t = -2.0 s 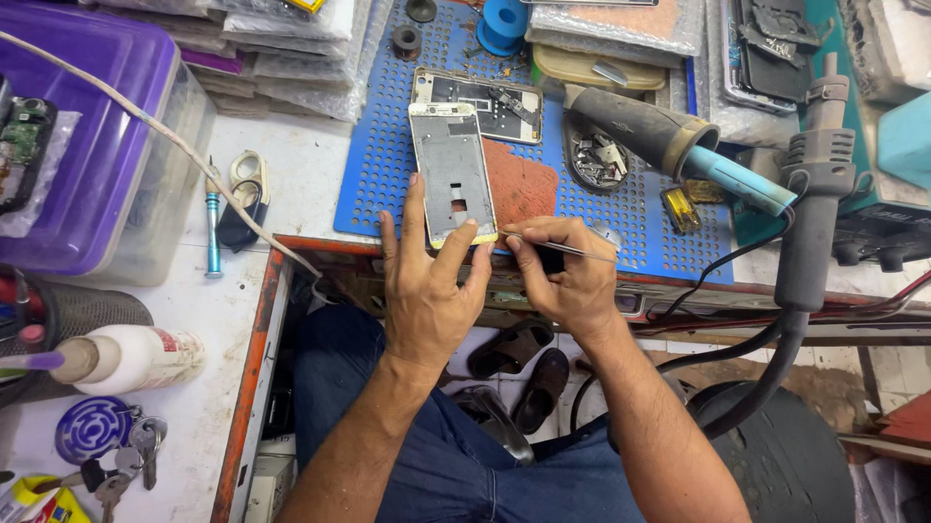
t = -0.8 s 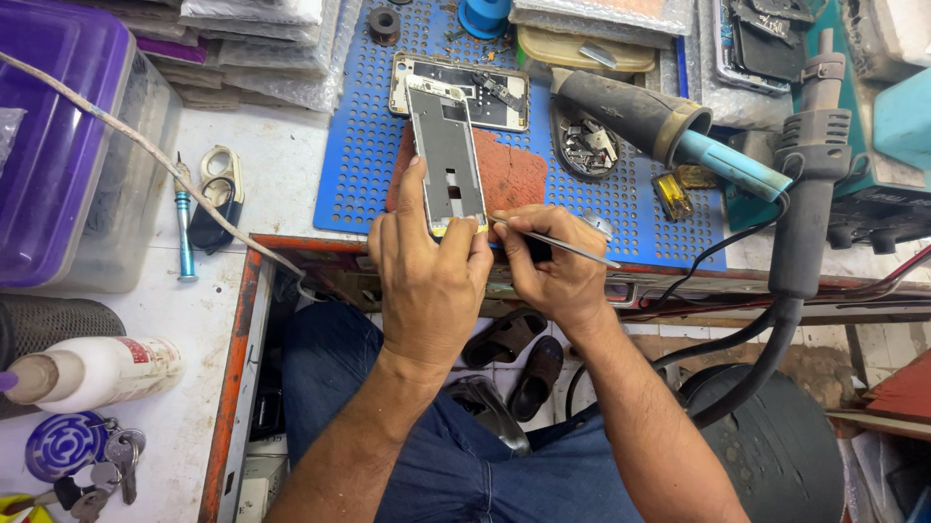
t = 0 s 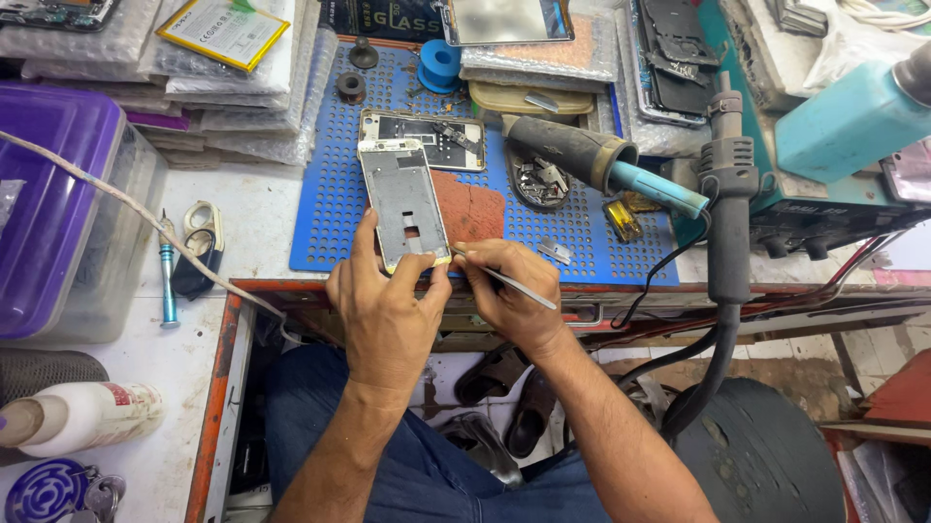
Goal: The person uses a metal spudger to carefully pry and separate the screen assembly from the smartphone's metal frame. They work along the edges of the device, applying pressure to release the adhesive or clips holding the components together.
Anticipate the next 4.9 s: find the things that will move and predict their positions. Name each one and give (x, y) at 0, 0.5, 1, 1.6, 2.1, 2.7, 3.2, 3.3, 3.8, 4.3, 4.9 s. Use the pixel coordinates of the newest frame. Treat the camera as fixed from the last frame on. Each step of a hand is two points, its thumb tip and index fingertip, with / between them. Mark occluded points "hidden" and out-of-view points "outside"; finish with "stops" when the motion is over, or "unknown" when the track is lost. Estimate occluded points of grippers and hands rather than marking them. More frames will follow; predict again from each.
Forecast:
thin metal spudger tool: (506, 280) (510, 290) (508, 279) (509, 277) (511, 276) (508, 272) (515, 274) (510, 273) (507, 273) (509, 276) (544, 261)
left hand: (443, 270)/(429, 255) (440, 274)/(426, 261) (442, 273)/(426, 257) (440, 274)/(426, 258) (440, 273)/(424, 257) (440, 272)/(426, 256) (441, 272)/(425, 256) (440, 272)/(426, 256) (442, 273)/(426, 257) (442, 273)/(428, 261) (448, 245)/(456, 230)
right hand: (464, 257)/(476, 251) (462, 268)/(476, 263) (464, 260)/(477, 258) (462, 258)/(477, 254) (463, 258)/(477, 255) (464, 255)/(479, 251) (463, 255)/(478, 252) (462, 255)/(477, 252) (461, 255)/(476, 252) (463, 257)/(478, 253) (493, 251)/(514, 244)

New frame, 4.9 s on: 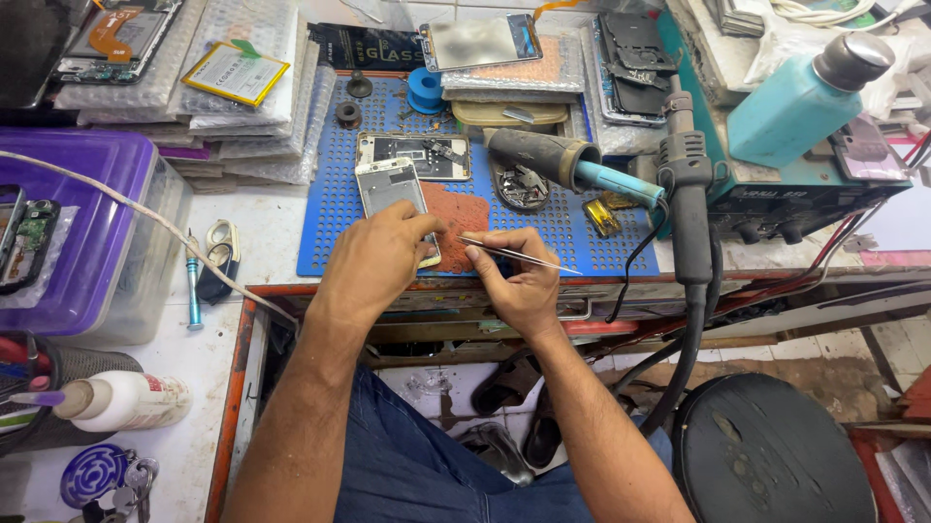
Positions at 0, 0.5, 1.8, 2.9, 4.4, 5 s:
white and grey smartphone frame: (396, 203) (393, 203) (390, 220) (441, 194) stops
thin metal spudger tool: (519, 256) (521, 261) (511, 243) (499, 259) (502, 266) (502, 266)
left hand: (433, 246)/(440, 233) (440, 236)/(434, 236) (430, 256)/(356, 233) (428, 227)/(415, 212) (426, 231)/(403, 217) (427, 229)/(405, 212)
right hand: (473, 249)/(491, 241) (470, 251)/(488, 245) (467, 248)/(477, 238) (457, 254)/(470, 247) stops

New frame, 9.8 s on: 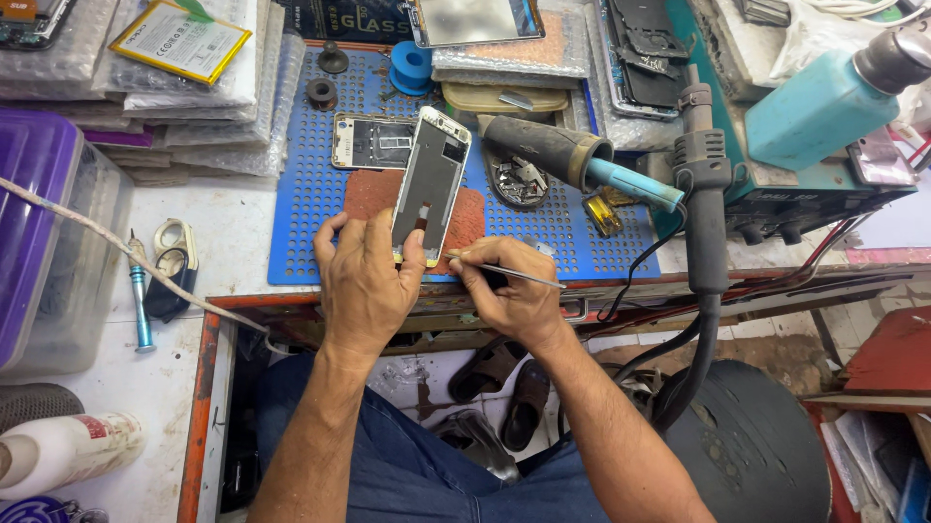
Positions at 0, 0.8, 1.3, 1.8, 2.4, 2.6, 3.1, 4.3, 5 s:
white and grey smartphone frame: (431, 185) (434, 183) (430, 185) (423, 191) (421, 191) (429, 187) (425, 188) (406, 224) (439, 245)
thin metal spudger tool: (509, 272) (510, 277) (507, 277) (502, 279) (501, 277) (504, 277) (508, 276) (545, 481) (569, 493)
left hand: (420, 236)/(397, 211) (420, 236)/(398, 213) (418, 239)/(396, 215) (415, 239)/(395, 217) (414, 238)/(391, 216) (417, 240)/(391, 217) (417, 240)/(394, 217) (356, 244)/(363, 222) (410, 313)/(428, 289)
right hand: (456, 265)/(470, 259) (458, 266)/(471, 262) (456, 267)/(469, 263) (452, 268)/(466, 265) (452, 272)/(464, 265) (455, 268)/(465, 264) (457, 269)/(469, 263) (511, 496)/(518, 486) (536, 486)/(542, 478)

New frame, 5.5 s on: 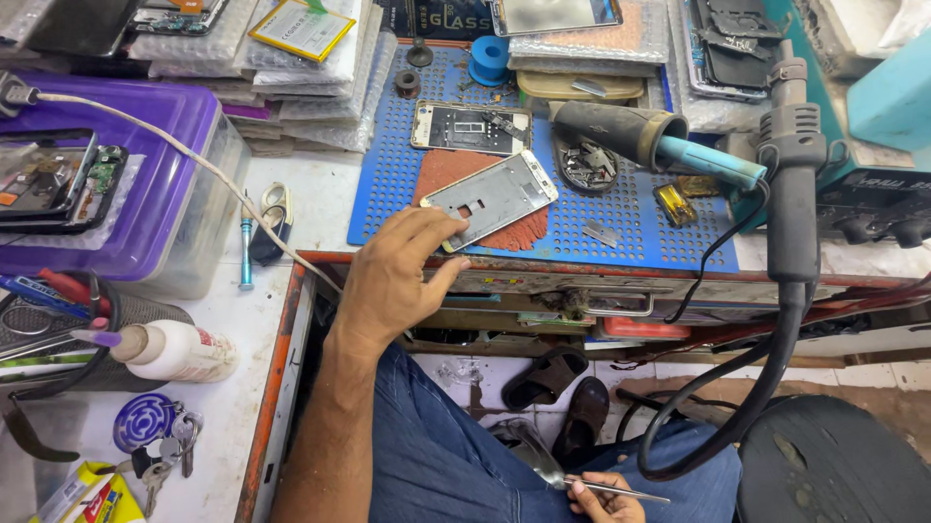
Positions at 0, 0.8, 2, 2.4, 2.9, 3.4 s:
white and grey smartphone frame: (489, 200) (486, 200) (427, 214) (402, 240) (426, 199) (452, 226)
thin metal spudger tool: (614, 490) (613, 486) (587, 357) (586, 304) (618, 293) (616, 307)
left hand: (462, 267)/(460, 228) (456, 263)/(452, 258) (458, 235)/(443, 213) (392, 235)/(403, 221) (440, 218)/(438, 202) (471, 274)/(490, 264)
right hand: (577, 479)/(584, 472) (572, 472)/(580, 466) (547, 376)/(552, 337) (571, 347)/(566, 308) (564, 315)/(579, 294) (576, 316)/(579, 303)

